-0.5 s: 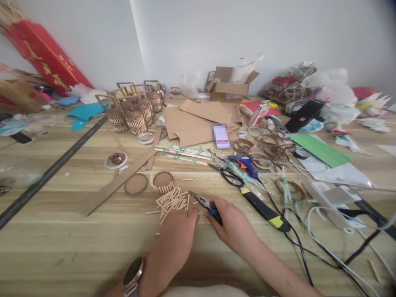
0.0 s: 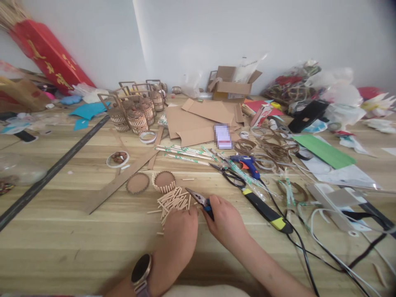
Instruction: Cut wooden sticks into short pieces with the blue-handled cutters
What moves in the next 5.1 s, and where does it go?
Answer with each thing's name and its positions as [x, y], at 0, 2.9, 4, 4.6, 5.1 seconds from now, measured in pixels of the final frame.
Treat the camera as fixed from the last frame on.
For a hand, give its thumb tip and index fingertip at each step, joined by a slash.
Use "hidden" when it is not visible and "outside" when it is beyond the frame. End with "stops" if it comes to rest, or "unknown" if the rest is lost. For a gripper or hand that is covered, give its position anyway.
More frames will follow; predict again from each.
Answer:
blue-handled cutters: [203, 203] [224, 144] [209, 182] [214, 205] [238, 179]
green-printed chopstick wrapper: hidden hidden [200, 168] [199, 182] [221, 193]
long wooden chopstick: hidden hidden [200, 171] [199, 184] [220, 194]
long wooden chopstick: hidden hidden [201, 170] [200, 184] [222, 193]
left hand: [186, 216]/[191, 217] [175, 210]/[179, 211] [192, 209]/[197, 210] [198, 209]/[203, 210] [206, 220]/[204, 237]
right hand: [207, 209]/[208, 210] [207, 153]/[208, 151] [201, 186]/[200, 187] [199, 203]/[202, 206] [226, 177]/[223, 185]

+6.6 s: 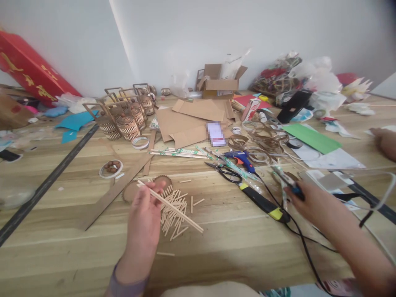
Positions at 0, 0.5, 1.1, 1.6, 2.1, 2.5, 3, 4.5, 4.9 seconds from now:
blue-handled cutters: [291, 185] [211, 219] [206, 198] [211, 191] [209, 200] [209, 203] [208, 213] [213, 220] [210, 222]
long wooden chopstick: [170, 205] [190, 195] [196, 189] [191, 178] [202, 190] [186, 189] [176, 184] [199, 192] [204, 196]
long wooden chopstick: [171, 208] [190, 197] [194, 192] [195, 198] stops
short wooden stick piece: hidden hidden [178, 243] [187, 210] [187, 213] [188, 215] [188, 218] [195, 219] [197, 224]
left hand: [147, 181]/[151, 187] [188, 183]/[194, 186] [179, 242]/[177, 262] [190, 214]/[194, 213] [199, 210]/[205, 221] [194, 206]/[197, 216] [189, 204]/[193, 211] [204, 219]/[203, 225] [207, 223]/[208, 233]
right hand: [282, 192]/[290, 198] [208, 225]/[213, 231] [209, 202]/[209, 205] [199, 197]/[205, 203] [195, 203]/[202, 207] [194, 211]/[197, 200] [193, 227]/[200, 209] [227, 242]/[213, 234] [226, 245]/[211, 238]

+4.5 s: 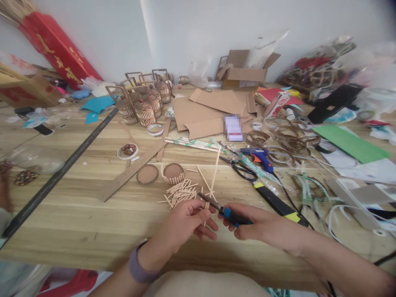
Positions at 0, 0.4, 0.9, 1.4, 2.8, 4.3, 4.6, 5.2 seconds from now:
blue-handled cutters: [224, 212] [222, 213] [222, 214] [223, 216] [223, 217] [207, 195] [229, 195] [214, 203]
long wooden chopstick: [213, 183] [218, 187] [218, 189] [219, 190] [221, 193] hidden [232, 189] [224, 191]
short wooden stick piece: [206, 208] [208, 212] [209, 213] [210, 215] [210, 216] hidden hidden hidden
left hand: [216, 209]/[213, 215] [219, 213]/[218, 223] [220, 214]/[219, 224] [221, 217]/[217, 228] [220, 215]/[218, 228] unknown
right hand: [238, 234]/[222, 224] [237, 237]/[221, 228] [237, 238]/[218, 225] [241, 236]/[227, 232] [239, 241]/[225, 233] [214, 200]/[212, 198] [217, 200]/[219, 205] [214, 210]/[201, 188]

